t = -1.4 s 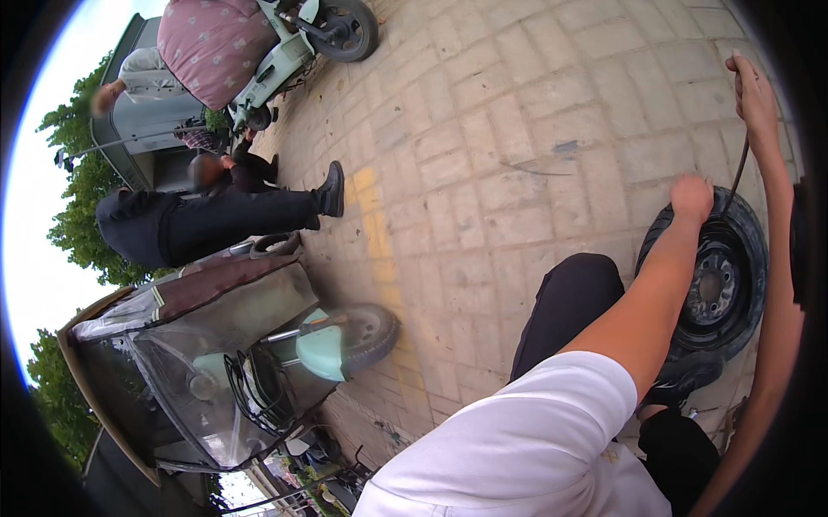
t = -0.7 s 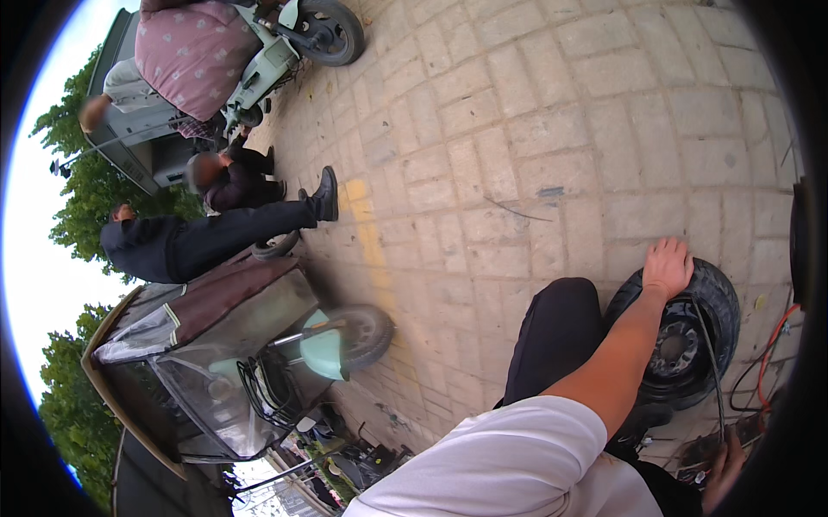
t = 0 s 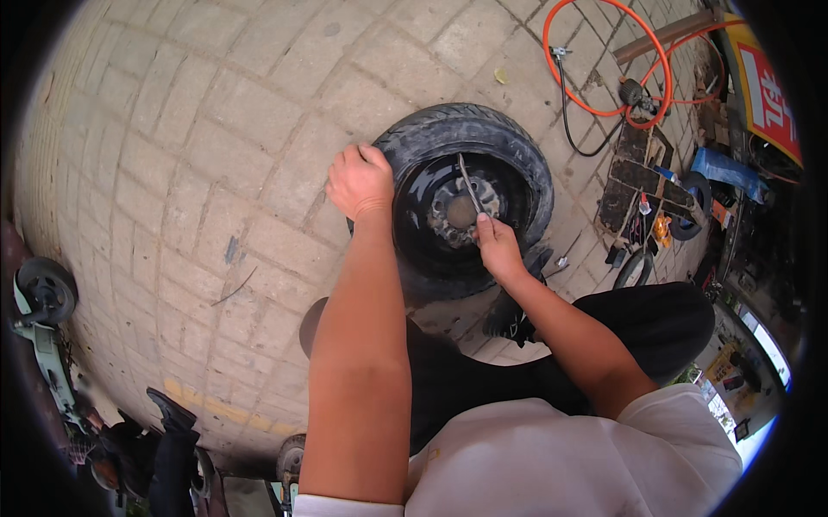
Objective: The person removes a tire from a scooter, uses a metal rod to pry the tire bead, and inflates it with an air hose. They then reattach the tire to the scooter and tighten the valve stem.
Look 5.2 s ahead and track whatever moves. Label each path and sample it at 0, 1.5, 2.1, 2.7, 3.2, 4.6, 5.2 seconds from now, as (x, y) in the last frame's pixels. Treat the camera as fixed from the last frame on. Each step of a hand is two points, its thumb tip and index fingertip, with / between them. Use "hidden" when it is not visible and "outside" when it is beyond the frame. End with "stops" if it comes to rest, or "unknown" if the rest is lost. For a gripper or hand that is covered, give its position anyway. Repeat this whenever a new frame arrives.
metal pry rod: (479, 213) (486, 184) (477, 184) (479, 226) (508, 246) (431, 72) (500, 49)
left hand: (363, 146)/(359, 154) (377, 135)/(372, 141) (376, 137)/(373, 143) (367, 139)/(363, 148) (360, 139)/(356, 149) (372, 122)/(364, 129) (382, 114)/(375, 124)
right hand: (482, 216)/(475, 238) (489, 203)/(483, 207) (477, 196)/(472, 197) (476, 229)/(468, 226) (537, 327)/(542, 290) outside outside

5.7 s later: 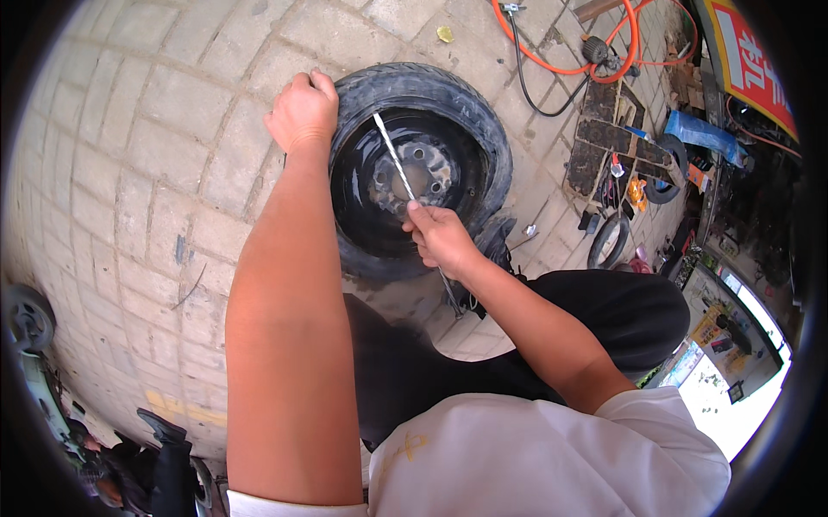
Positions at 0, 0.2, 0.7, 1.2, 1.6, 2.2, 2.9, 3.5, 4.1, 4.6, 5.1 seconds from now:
black scooter tire on rim: (411, 172) (411, 175) (409, 175) (408, 175) (408, 171) (408, 174) (407, 175) (405, 189) (401, 185) (402, 185) (410, 188)
metal pry rod: (415, 209) (431, 209) (420, 194) (415, 210) (424, 216) (419, 216) (426, 225) (413, 223) (402, 227) (406, 226) (425, 220)
left hand: (315, 76)/(311, 91) (311, 71)/(306, 87) (309, 68)/(303, 83) (309, 67)/(302, 80) (312, 71)/(305, 83) (310, 69)/(300, 85) (368, 89)/(330, 63) (382, 126)/(402, 67) (396, 121)/(414, 70) (400, 119)/(413, 73) (399, 118)/(378, 68)
right hand: (414, 208)/(410, 232) (426, 206)/(420, 231) (423, 194)/(408, 215) (431, 133)/(411, 153) (433, 132)/(417, 155) (433, 132)/(416, 156) (435, 142)/(420, 163) (408, 147)/(397, 170) (413, 145)/(399, 161) (411, 134)/(399, 150) (443, 316)/(437, 308)

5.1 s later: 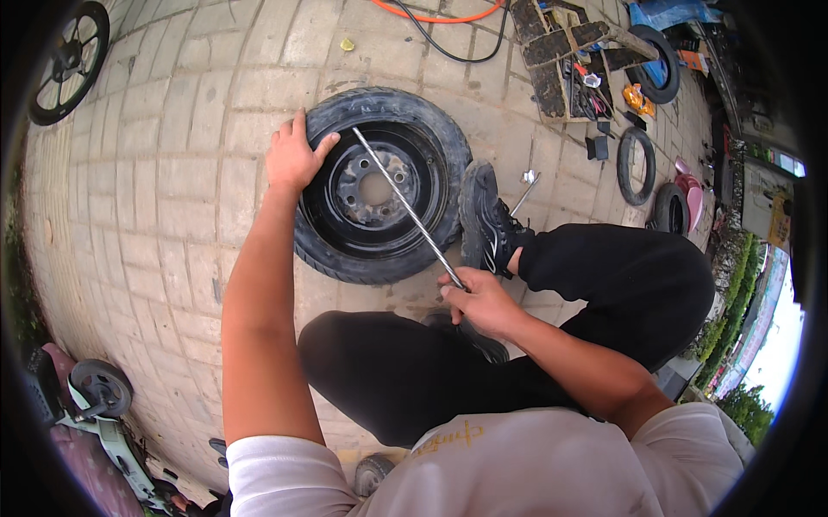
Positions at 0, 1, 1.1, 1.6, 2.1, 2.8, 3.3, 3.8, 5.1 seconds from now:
black scooter tire on rim: (378, 186) (375, 184) (377, 184) (373, 183) (379, 186) (373, 186) (373, 188) (329, 216) (322, 234)
metal pry rod: (411, 211) (340, 21) (336, 36) (349, 78) (524, 98) (533, 139) stops
air hose with inflator gauge: (466, 19) (466, 19) (466, 19) (466, 19) (466, 19) outside (532, 53) (469, 97) (394, 103)
left hand: (339, 133)/(305, 104) (305, 119)/(297, 131) (308, 118)/(298, 130) (300, 122)/(293, 138) (323, 138)/(293, 118) (330, 144)/(292, 115) (446, 206)/(433, 202) (399, 257)/(369, 251) (382, 232)/(371, 228)
right hand: (438, 292)/(435, 287) outside outside (327, 9)/(339, 7) (484, 76)/(493, 76) (433, 56)/(421, 71) (368, 54)/(342, 74) (322, 186)/(321, 188) (366, 243)/(394, 226)

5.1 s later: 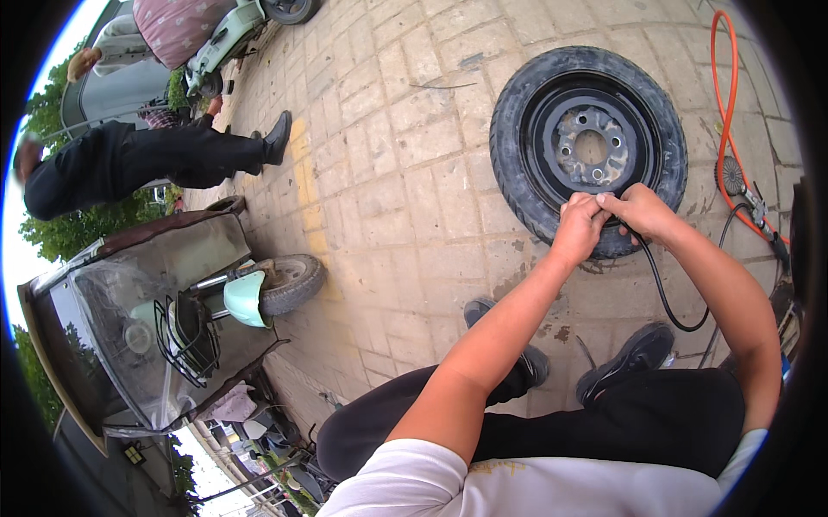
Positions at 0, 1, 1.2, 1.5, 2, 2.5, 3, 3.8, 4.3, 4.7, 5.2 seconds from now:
black scooter tire on rim: (589, 150) (593, 151) (593, 151) (584, 149) (582, 142) (514, 64) (508, 127) (472, 170) (522, 110) (560, 78) (584, 84)
air hose with inflator gauge: (737, 184) (724, 177) (729, 189) (724, 189) (752, 155) (756, 184) (710, 188) (678, 198) (684, 185) (694, 189) (683, 190)
left hand: (608, 213)/(609, 201) (582, 215)/(588, 185) (561, 211)/(553, 185) (538, 214)/(515, 220) (527, 195)/(525, 204) (451, 34)/outside outside (475, 142)/(448, 58) (453, 64)/(434, 24) outside outside
right hand: (600, 197)/(618, 224) (744, 220)/(753, 180) (751, 220)/(758, 184) (745, 211)/(753, 194) (762, 185)/(770, 184) (773, 217)/(783, 206) (732, 216)/(744, 205) (706, 229)/(718, 215) (712, 216)/(722, 207) (717, 217)/(727, 207) (706, 220)/(716, 211)

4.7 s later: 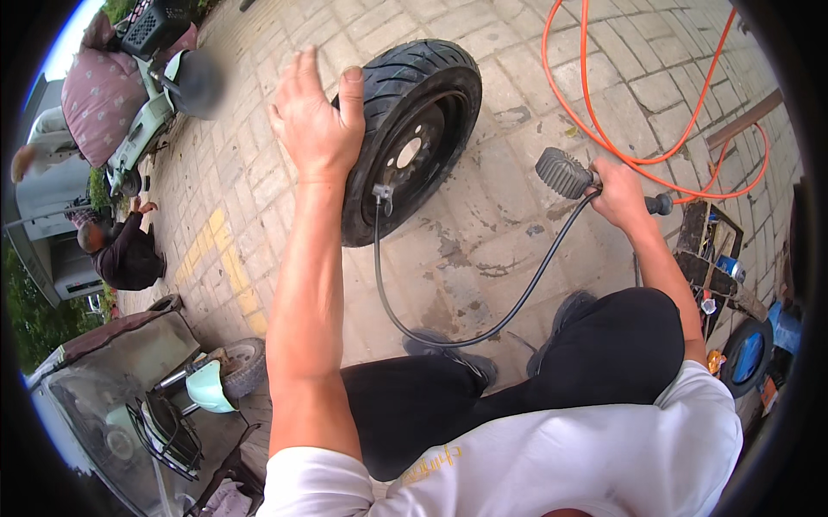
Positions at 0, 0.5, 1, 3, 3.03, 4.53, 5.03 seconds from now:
black scooter tire on rim: (405, 142) (408, 150) (395, 144) (390, 139) (391, 140) (446, 249) (425, 261)
air hose with inflator gauge: (568, 174) (556, 180) (540, 205) (521, 222) (521, 222) (600, 234) (571, 257)
left hand: (307, 68)/(277, 48) (257, 61)/(222, 33) (338, 98)/(321, 79) (359, 96)/(313, 69) (360, 96)/(313, 69) (423, 340)/(427, 321) (380, 345)/(375, 318)
right hand: (589, 188)/(596, 175) (579, 194)/(585, 183) (571, 217)/(574, 208) (559, 226)/(561, 219) (559, 226)/(561, 219) (574, 266)/(573, 260) (508, 302)/(501, 293)

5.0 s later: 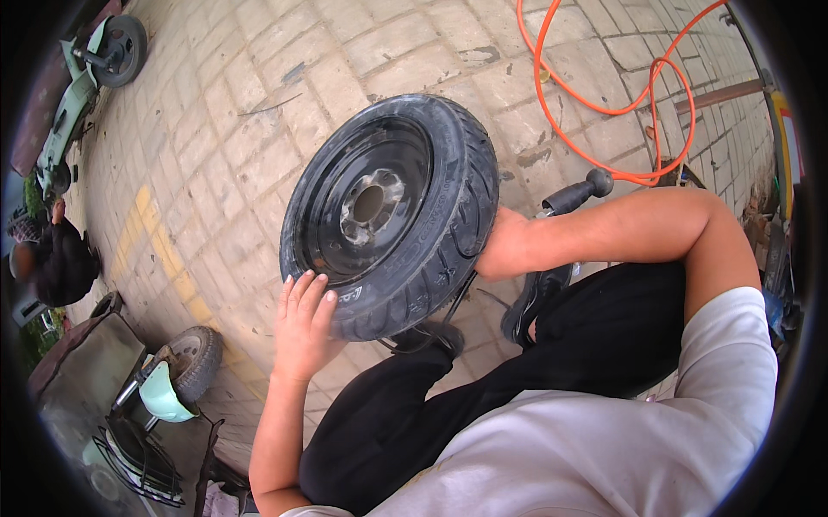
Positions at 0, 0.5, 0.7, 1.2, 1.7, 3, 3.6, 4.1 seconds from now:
black scooter tire on rim: (387, 216) (398, 218) (396, 223) (398, 224) (400, 222) (399, 221) (395, 223) (268, 201)
air hose with inflator gauge: (550, 207) (565, 217) (564, 218) (566, 218) (567, 218) (567, 220) (567, 222) (434, 268)
left hand: (342, 323)/(335, 292) (440, 329)/(428, 243) (445, 289)/(431, 239) (435, 252)/(435, 237) (437, 244)/(436, 236) (447, 257)/(442, 223) (484, 304)/(440, 228) (256, 242)/(200, 168)
right hand: (483, 258)/(472, 248) (498, 266)/(472, 256) (496, 266)/(469, 255) (502, 270)/(475, 258) (500, 268)/(476, 258) (495, 266)/(470, 255) (490, 267)/(461, 256) (495, 251)/(492, 244)

